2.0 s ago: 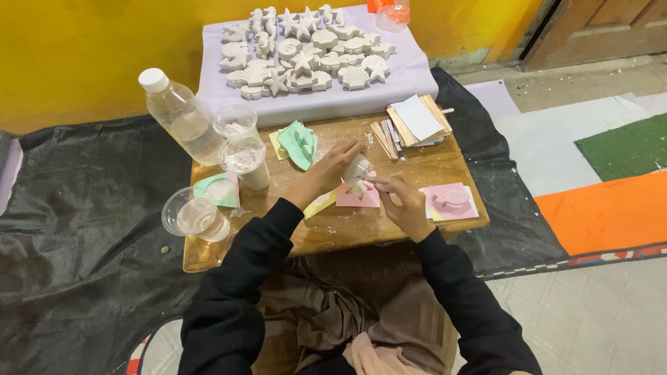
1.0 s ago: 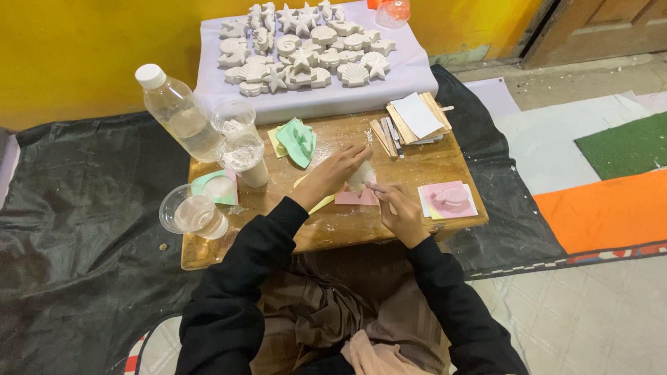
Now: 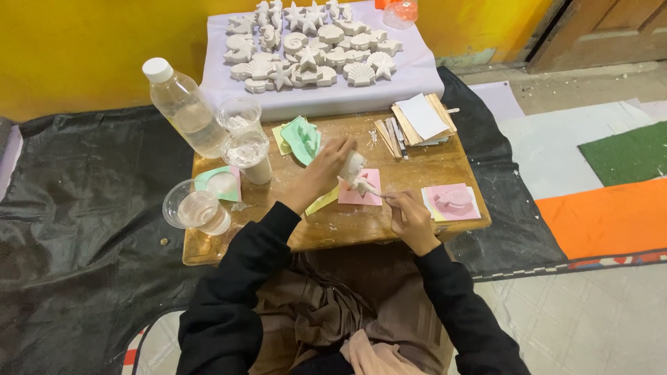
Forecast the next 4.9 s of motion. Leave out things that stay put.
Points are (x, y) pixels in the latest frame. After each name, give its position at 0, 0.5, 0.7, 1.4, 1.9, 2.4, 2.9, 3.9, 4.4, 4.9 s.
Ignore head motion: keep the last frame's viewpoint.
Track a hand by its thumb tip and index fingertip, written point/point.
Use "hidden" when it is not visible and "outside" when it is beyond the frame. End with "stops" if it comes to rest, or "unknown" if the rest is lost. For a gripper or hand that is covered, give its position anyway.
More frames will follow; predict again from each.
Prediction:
small clear plaster mixing cup: (351, 167) (339, 164) (335, 167) (323, 186) (322, 211) (330, 221) (323, 214) (309, 197) (309, 185) (310, 185)
plaster-coated stirring stick: (376, 193) (373, 189) (372, 187) (372, 187) (373, 188) (387, 175) (333, 216) (313, 196) (318, 181) (322, 178)
left hand: (324, 172)/(352, 150) (328, 178)/(334, 152) (331, 183)/(331, 156) (341, 202)/(317, 175) (344, 220)/(317, 201) (343, 226)/(323, 210) (334, 216)/(318, 196) (324, 209)/(314, 185) (309, 181)/(311, 169) (319, 174)/(310, 165)
right hand: (390, 197)/(384, 204) (391, 191)/(386, 199) (390, 190)/(384, 197) (396, 187)/(389, 195) (395, 186)/(390, 193) (408, 174)/(412, 175) (345, 219)/(339, 227) (319, 211)/(314, 207) (330, 193)/(323, 186) (337, 191)/(330, 186)

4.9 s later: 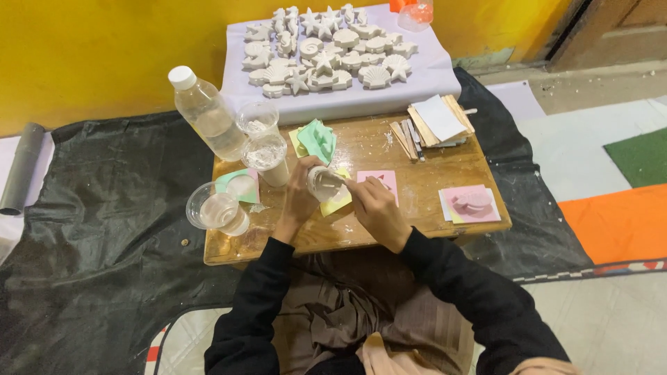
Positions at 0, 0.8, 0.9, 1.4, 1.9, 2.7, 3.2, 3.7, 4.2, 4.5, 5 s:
small clear plaster mixing cup: (324, 183) (325, 179) (327, 177) (331, 179) (331, 179) (334, 181) (336, 183) (337, 184) (314, 177) (301, 202) (298, 207)
plaster-coated stirring stick: (337, 177) (343, 184) (345, 185) (347, 188) (342, 190) (337, 203) (347, 200) (349, 192) (346, 188) (350, 184) (316, 186)
left hand: (333, 173)/(324, 164) (329, 168)/(329, 162) (332, 167)/(332, 161) (331, 171)/(331, 161) (316, 179)/(339, 161) (311, 181)/(338, 161) (315, 176)/(343, 166) (325, 168)/(344, 169) (305, 182)/(309, 162) (319, 212)/(295, 193) (316, 214)/(291, 196)
right hand: (351, 189)/(344, 184) (355, 195)/(352, 192) (354, 197)/(354, 194) (350, 194)/(347, 190) (347, 195)/(343, 196) (338, 210)/(336, 214) (352, 211)/(350, 215) (358, 202)/(353, 205) (363, 196)/(360, 196) (367, 190)/(363, 191) (327, 182)/(326, 180)

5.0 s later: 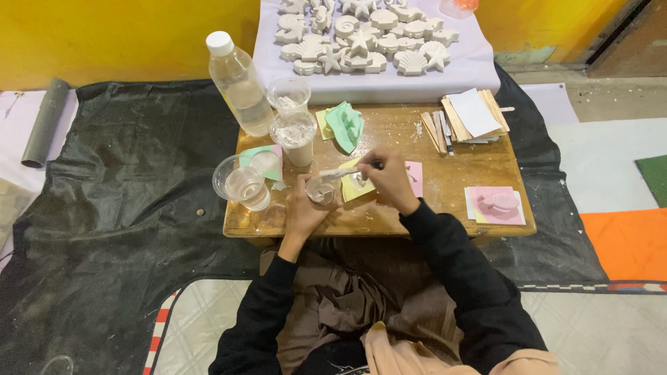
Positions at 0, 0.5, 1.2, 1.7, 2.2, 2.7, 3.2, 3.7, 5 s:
plaster-coated stirring stick: (345, 172) (325, 185) stops
pink starfish mold: (411, 178) (411, 178) (411, 183) (414, 191) (410, 201) (411, 202) (414, 200) (413, 204) (419, 204)
left hand: (339, 200)/(316, 179) (331, 207)/(290, 179) (398, 193)/(393, 187) (401, 200)/(398, 200) (396, 207)/(397, 211) (390, 208)/(395, 212) (399, 208)/(402, 209) (400, 214)/(404, 222) (398, 208)/(398, 207)
right hand: (356, 169)/(355, 166) (407, 151)/(402, 143) (424, 167)/(425, 163) (428, 178)/(424, 161) (425, 182)/(423, 168) (418, 189)/(417, 181) (423, 187)/(423, 177) (430, 184)/(425, 169) (437, 198)/(439, 174)

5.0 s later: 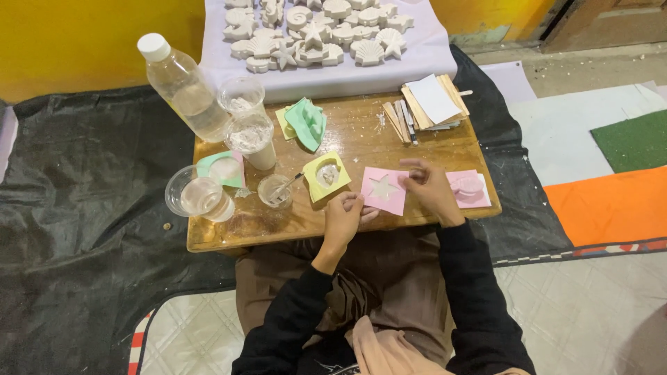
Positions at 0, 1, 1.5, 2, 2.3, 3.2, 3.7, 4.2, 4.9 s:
pink starfish mold: (384, 191) (384, 155) stops
yellow shell mold: (326, 175) (322, 174) (328, 189) (327, 198) (326, 196) (335, 194) (329, 194) (339, 200) (329, 190)
left hand: (363, 197)/(363, 196) (311, 191)/(314, 193) (319, 198)/(317, 197) (312, 209)/(308, 207) (304, 203)/(302, 203) (315, 201)/(312, 207) (316, 200)/(318, 213) (331, 202)/(319, 208) (332, 205)/(331, 216)
right hand: (401, 183)/(401, 159) (330, 152)/(326, 143) (339, 173)/(332, 165) (345, 178)/(340, 170) (349, 182)/(347, 177) (361, 184)/(361, 178) (362, 180)/(358, 170) (364, 191)/(360, 180) (359, 173)/(355, 158)

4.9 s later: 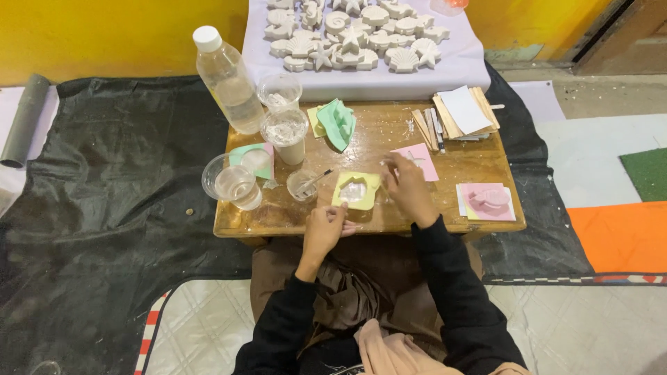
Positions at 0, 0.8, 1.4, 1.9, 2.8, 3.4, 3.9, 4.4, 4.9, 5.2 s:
small clear plaster mixing cup: (303, 184) (303, 184) (303, 184) (303, 184) (331, 198) (341, 196) (339, 196) (341, 189) (351, 193) (350, 196)
plaster-coated stirring stick: (316, 179) (316, 179) (316, 179) (316, 179) (344, 195) (350, 198) (341, 213) (357, 203) (354, 201) (362, 195)
yellow shell mold: (355, 191) (357, 193) (355, 189) (363, 175) stops
left hand: (357, 206)/(353, 217) (349, 206)/(344, 210) (362, 200)/(356, 200) (309, 206)/(285, 202) (359, 197)/(341, 175) (363, 194)/(352, 177) (363, 189)/(343, 169) (361, 181)/(348, 163) (364, 189)/(354, 170) (361, 192)/(354, 174)
right hand: (384, 177)/(381, 162) (379, 190)/(380, 173) (373, 188)/(370, 171) (336, 177)/(334, 143) (343, 202)/(350, 209) (355, 206)/(354, 217) (346, 237)/(354, 241) (368, 196)/(371, 214) (361, 204)/(363, 219) (366, 199)/(368, 217)

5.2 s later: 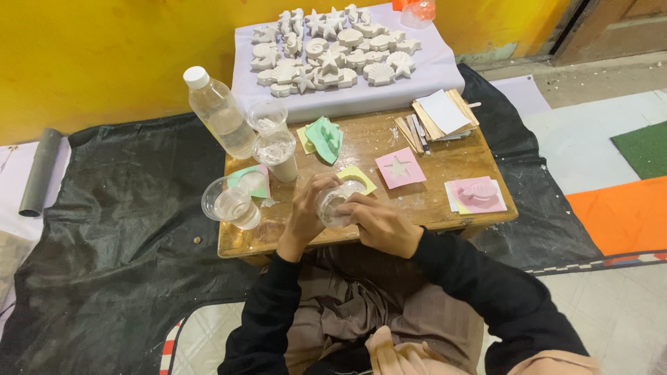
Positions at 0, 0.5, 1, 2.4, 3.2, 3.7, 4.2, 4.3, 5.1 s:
small clear plaster mixing cup: (338, 206) (341, 202) (331, 202) (330, 171) (328, 165) (338, 174) (344, 178) (343, 177) (294, 205)
plaster-coated stirring stick: (342, 202) (354, 200) (345, 196) (350, 182) (353, 181) (361, 184) stops
left hand: (348, 201)/(338, 185) (347, 196)/(339, 183) (338, 190)/(332, 181) (323, 168)/(326, 154) (328, 178)/(328, 146) (324, 175)/(341, 154) (324, 171)/(353, 158) (321, 171)/(350, 159) (312, 214)/(284, 198)
right hand: (347, 206)/(352, 222) (357, 206)/(363, 214) (359, 203)/(350, 196) (362, 193)/(360, 190) (365, 187)/(367, 192) (380, 193)/(380, 194) (373, 196)/(376, 193) (379, 194)/(380, 194) (379, 188)/(376, 193)

